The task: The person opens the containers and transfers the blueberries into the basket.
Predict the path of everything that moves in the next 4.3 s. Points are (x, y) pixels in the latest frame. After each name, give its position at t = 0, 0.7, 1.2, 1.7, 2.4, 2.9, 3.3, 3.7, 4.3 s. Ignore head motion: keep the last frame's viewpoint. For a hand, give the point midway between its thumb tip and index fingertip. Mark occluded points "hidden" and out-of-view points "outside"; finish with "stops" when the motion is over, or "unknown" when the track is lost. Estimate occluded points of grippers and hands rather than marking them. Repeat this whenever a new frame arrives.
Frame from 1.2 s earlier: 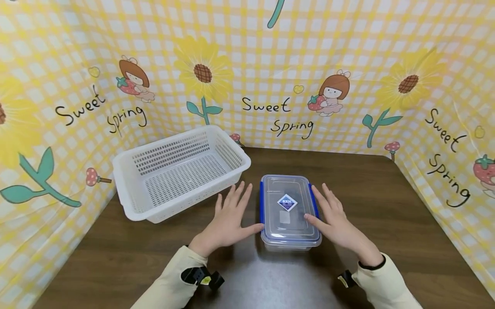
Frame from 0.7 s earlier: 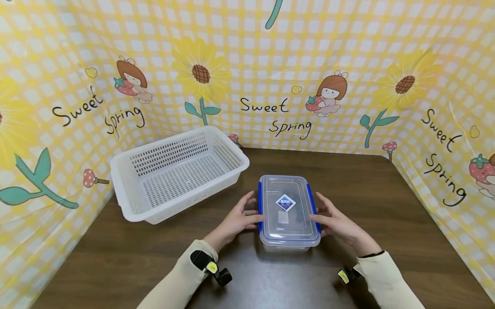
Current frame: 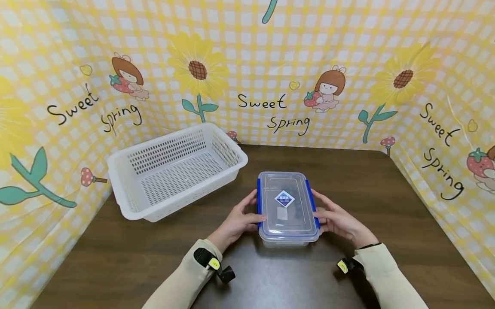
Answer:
right hand: (303, 201) (303, 202) (301, 201) (301, 202) (305, 211) (308, 208) (304, 201) (302, 203) (301, 203)

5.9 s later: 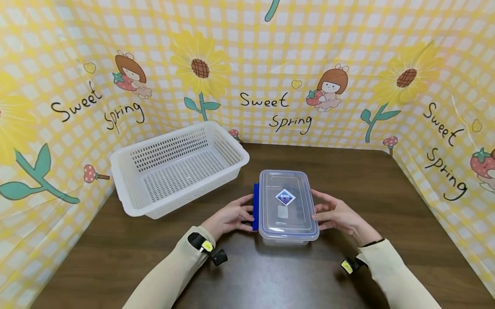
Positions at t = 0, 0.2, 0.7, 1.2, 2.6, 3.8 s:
clear plastic lid with blue rim and diamond label: (287, 203) (287, 203) (287, 203) (287, 203) (289, 198) (336, 190)
left hand: (245, 206) (245, 207) (241, 201) (249, 205) (252, 203) (300, 195)
right hand: (302, 203) (302, 203) (303, 204) (307, 208) (309, 206) (355, 202)

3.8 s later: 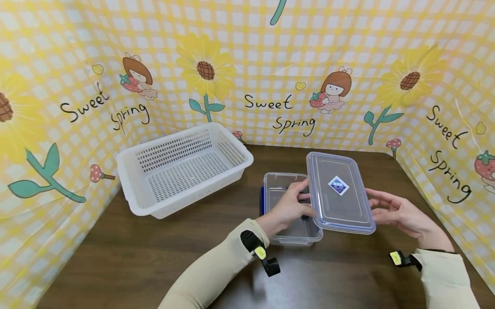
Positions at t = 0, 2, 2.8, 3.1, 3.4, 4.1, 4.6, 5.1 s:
clear plastic lid with blue rim and diamond label: (340, 191) (362, 241) stops
left hand: (304, 196) (339, 244) (316, 210) (293, 185) (281, 179) (280, 183) (286, 196) (289, 202)
right hand: (359, 203) (383, 242) (363, 202) (341, 198) (326, 202) (307, 210) stops

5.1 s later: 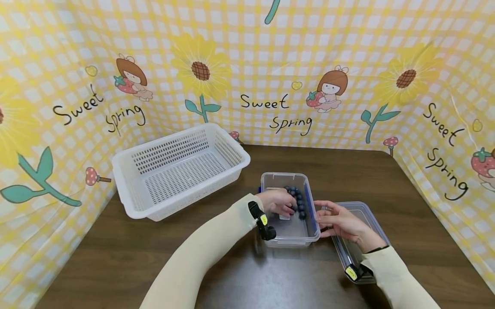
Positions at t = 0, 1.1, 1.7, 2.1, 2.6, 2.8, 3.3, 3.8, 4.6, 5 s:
blueberry: hidden hidden hidden (293, 193) (284, 184) (277, 179) (258, 164) (223, 146) (201, 154) (222, 172)
left hand: (286, 202) (288, 207) (289, 200) (285, 191) (273, 181) (267, 176) (249, 163) (211, 144) (190, 152) (186, 153)

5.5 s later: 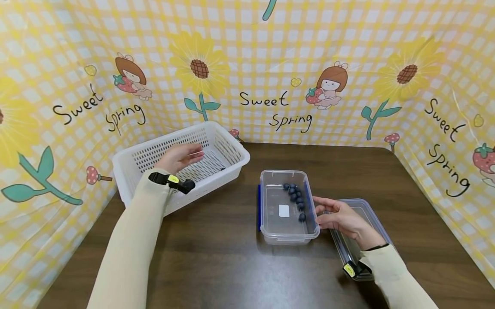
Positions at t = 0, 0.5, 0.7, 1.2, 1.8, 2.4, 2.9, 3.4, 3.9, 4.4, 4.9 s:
blueberry: (302, 218) (302, 218) (302, 218) (302, 218) (302, 218) (302, 218) (303, 215) (304, 212) (306, 209) (290, 179) (253, 154)
left hand: (194, 146) (226, 149) (237, 154) (262, 176) (286, 205) (292, 216) (298, 220) (299, 219) (298, 209) (281, 178) (245, 153)

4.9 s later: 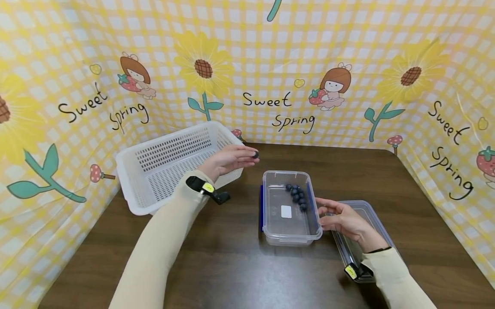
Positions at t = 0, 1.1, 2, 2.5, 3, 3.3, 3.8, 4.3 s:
blueberry: (256, 154) (211, 157) hidden hidden hidden hidden hidden hidden
left hand: (248, 154) (205, 155) (206, 153) (231, 147) (262, 165) (277, 179) (290, 202) (293, 206)

